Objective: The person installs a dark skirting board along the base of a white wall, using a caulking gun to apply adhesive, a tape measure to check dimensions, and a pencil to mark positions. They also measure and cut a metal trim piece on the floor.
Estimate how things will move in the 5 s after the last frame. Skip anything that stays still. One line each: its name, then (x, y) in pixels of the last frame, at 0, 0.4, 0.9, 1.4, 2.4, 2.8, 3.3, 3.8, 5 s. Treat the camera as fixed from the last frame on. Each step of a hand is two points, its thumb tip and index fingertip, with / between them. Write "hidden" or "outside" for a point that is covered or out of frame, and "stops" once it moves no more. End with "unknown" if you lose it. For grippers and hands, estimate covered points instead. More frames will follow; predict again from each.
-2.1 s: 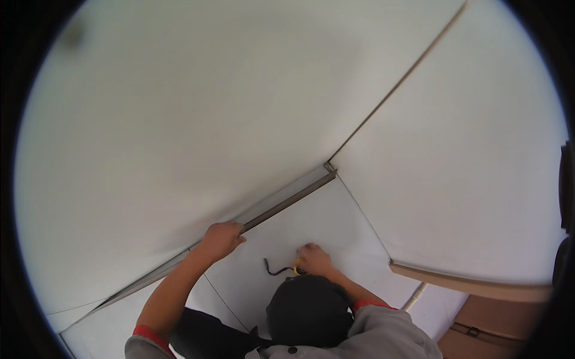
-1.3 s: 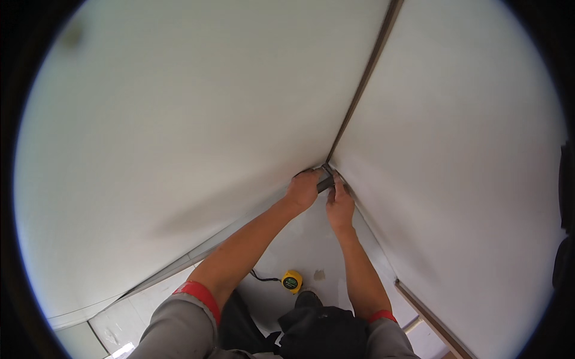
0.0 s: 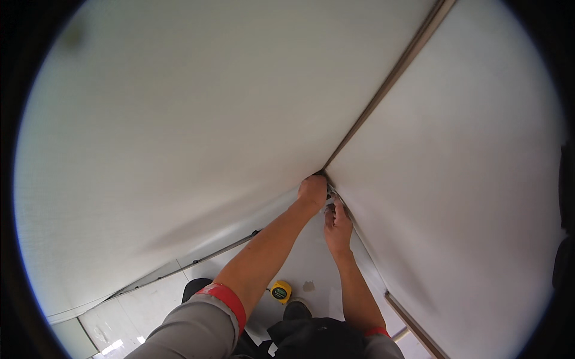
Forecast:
small dark corner connector: (328, 187) (328, 188) (329, 185) (308, 210) (290, 221) (297, 222) (295, 224) (326, 211) (333, 192)
short black marking pen: (332, 209) (332, 208) (332, 209) (331, 207) (330, 203) (312, 222) (314, 229) (333, 224) (332, 202)
left hand: (318, 188)/(318, 187) (319, 191)/(319, 189) (320, 193)/(320, 191) (315, 213)/(312, 206) (296, 227)/(293, 221) (295, 231)/(294, 222) (295, 230)/(290, 213) (284, 230)/(280, 219) (258, 229)/(257, 229)
right hand: (331, 209)/(335, 195) (332, 210)/(336, 196) (333, 211)/(335, 198) (331, 206)/(333, 193) (327, 203)/(330, 192) (307, 223)/(302, 220) (303, 232)/(305, 222) (324, 219)/(327, 217) (330, 197)/(334, 199)

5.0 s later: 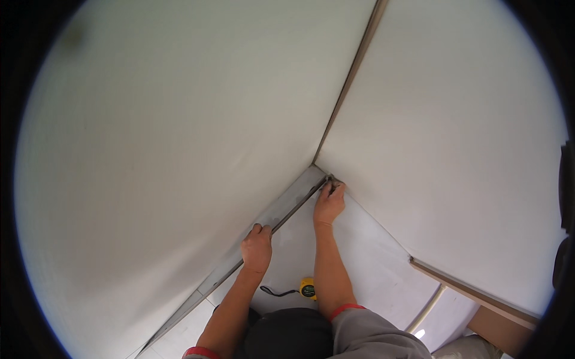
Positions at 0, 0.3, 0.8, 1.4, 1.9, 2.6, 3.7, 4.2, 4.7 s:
long dark skirting board: (225, 278) (224, 277) (224, 277) (223, 275) (223, 276) (222, 278) (224, 278) (223, 280) (196, 303)
left hand: (268, 234)/(267, 235) (270, 234)/(268, 235) (270, 234)/(268, 234) (269, 235)/(268, 231) (268, 234)/(267, 232) (269, 235)/(269, 232) (267, 235)/(268, 232) (267, 236)/(267, 232) (317, 187)/(321, 176)

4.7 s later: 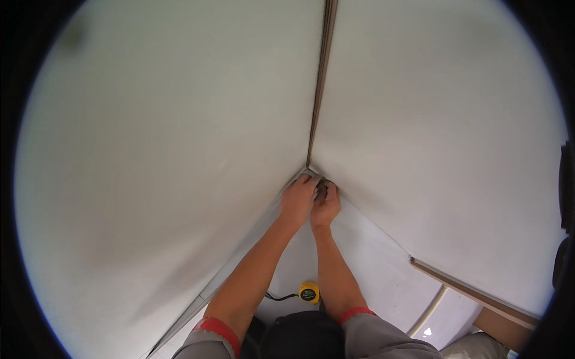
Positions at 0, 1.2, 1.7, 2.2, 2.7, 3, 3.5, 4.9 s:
long dark skirting board: (196, 308) (205, 301) (215, 290) (216, 289) (217, 288) (217, 286) (217, 287) (211, 288)
small dark corner connector: (323, 183) (321, 180) (318, 177) (318, 178) (318, 177) (318, 175) (317, 177) (309, 170)
left hand: (311, 191)/(315, 180) (316, 177)/(313, 175) (314, 179)/(311, 176) (313, 180)/(310, 178) (312, 180)/(309, 178) (312, 180)/(309, 178) (311, 181)/(310, 178) (281, 208)/(281, 198)
right hand: (324, 187)/(324, 182) (325, 194)/(323, 183) (317, 194)/(321, 181) (320, 191)/(321, 179) (312, 195)/(320, 180) (311, 195)/(320, 179) (316, 190)/(321, 177) (309, 182)/(311, 172)

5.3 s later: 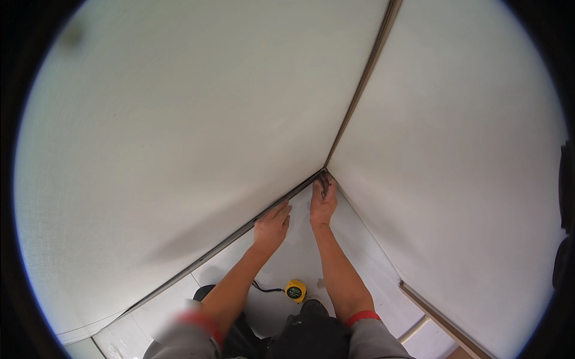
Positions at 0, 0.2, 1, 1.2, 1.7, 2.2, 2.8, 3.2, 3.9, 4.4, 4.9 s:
long dark skirting board: (202, 260) (202, 261) (198, 261) (198, 262) (192, 268) (175, 274) (145, 287) (140, 300) (139, 300) (142, 298) (151, 291)
short black marking pen: (324, 187) (325, 187) (315, 196) (304, 195) (293, 201) hidden hidden hidden hidden hidden hidden
left hand: (286, 218)/(287, 209) (259, 243)/(260, 240) (217, 246)/(221, 243) (218, 245)/(223, 243) (221, 244)/(226, 242) (240, 252)/(244, 249) (178, 273)/(177, 269) (174, 285)/(174, 280) (141, 301)/(141, 299) (155, 293)/(155, 291) (164, 288)/(165, 286)
right hand: (316, 184)/(323, 174) (318, 184)/(325, 176) (311, 194)/(312, 189) (302, 195)/(302, 192) (289, 201)/(291, 201) (275, 215)/(274, 214) (300, 192)/(300, 188) (224, 281)/(227, 273) (214, 295)/(212, 286) (207, 297)/(205, 289) (191, 271)/(193, 267)

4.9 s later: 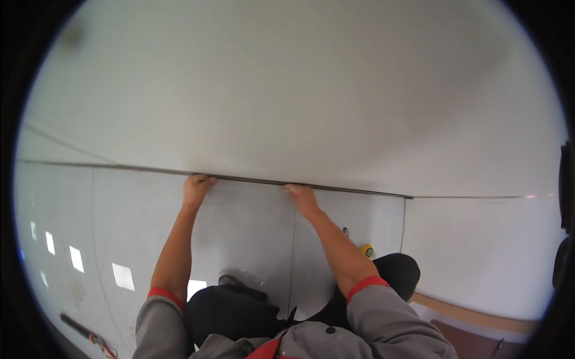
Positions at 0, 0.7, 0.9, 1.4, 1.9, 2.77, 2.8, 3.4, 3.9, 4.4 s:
long dark skirting board: (180, 172) (195, 185) (191, 185) (197, 185) (188, 185) (188, 183) (187, 184) (176, 178) (155, 164) (168, 157)
left hand: (212, 183)/(210, 182) (195, 188)/(194, 186) (190, 187)/(190, 184) (193, 189)/(192, 181) (197, 191)/(195, 184) (197, 192)/(197, 185) (196, 193)/(196, 186) (207, 187)/(209, 187) (177, 189)/(174, 186) (128, 169)/(127, 169)
right hand: (282, 192)/(283, 189) (350, 192)/(349, 196) (360, 192)/(359, 193) (393, 198)/(396, 193) (373, 196)/(376, 191) (368, 193)/(372, 187) (363, 193)/(367, 187) (268, 192)/(271, 187) (285, 216)/(284, 217) (256, 228)/(260, 224)

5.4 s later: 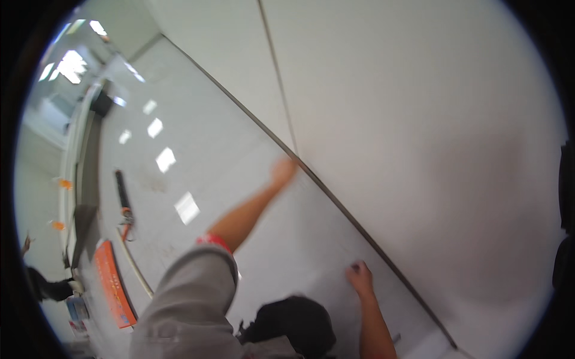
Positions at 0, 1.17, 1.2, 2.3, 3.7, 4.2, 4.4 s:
long dark skirting board: (296, 159) (296, 159) (296, 159) (296, 159) (289, 145) (309, 168) (299, 151)
short black marking pen: (356, 267) outside outside hidden hidden hidden hidden
left hand: (308, 175)/(307, 176) outside outside (185, 88)/(188, 88) (178, 62)/(182, 62) stops
right hand: (352, 269)/(356, 267) outside outside (237, 107)/(244, 109) (223, 86)/(230, 87) (245, 105)/(248, 108) (232, 92)/(234, 95)

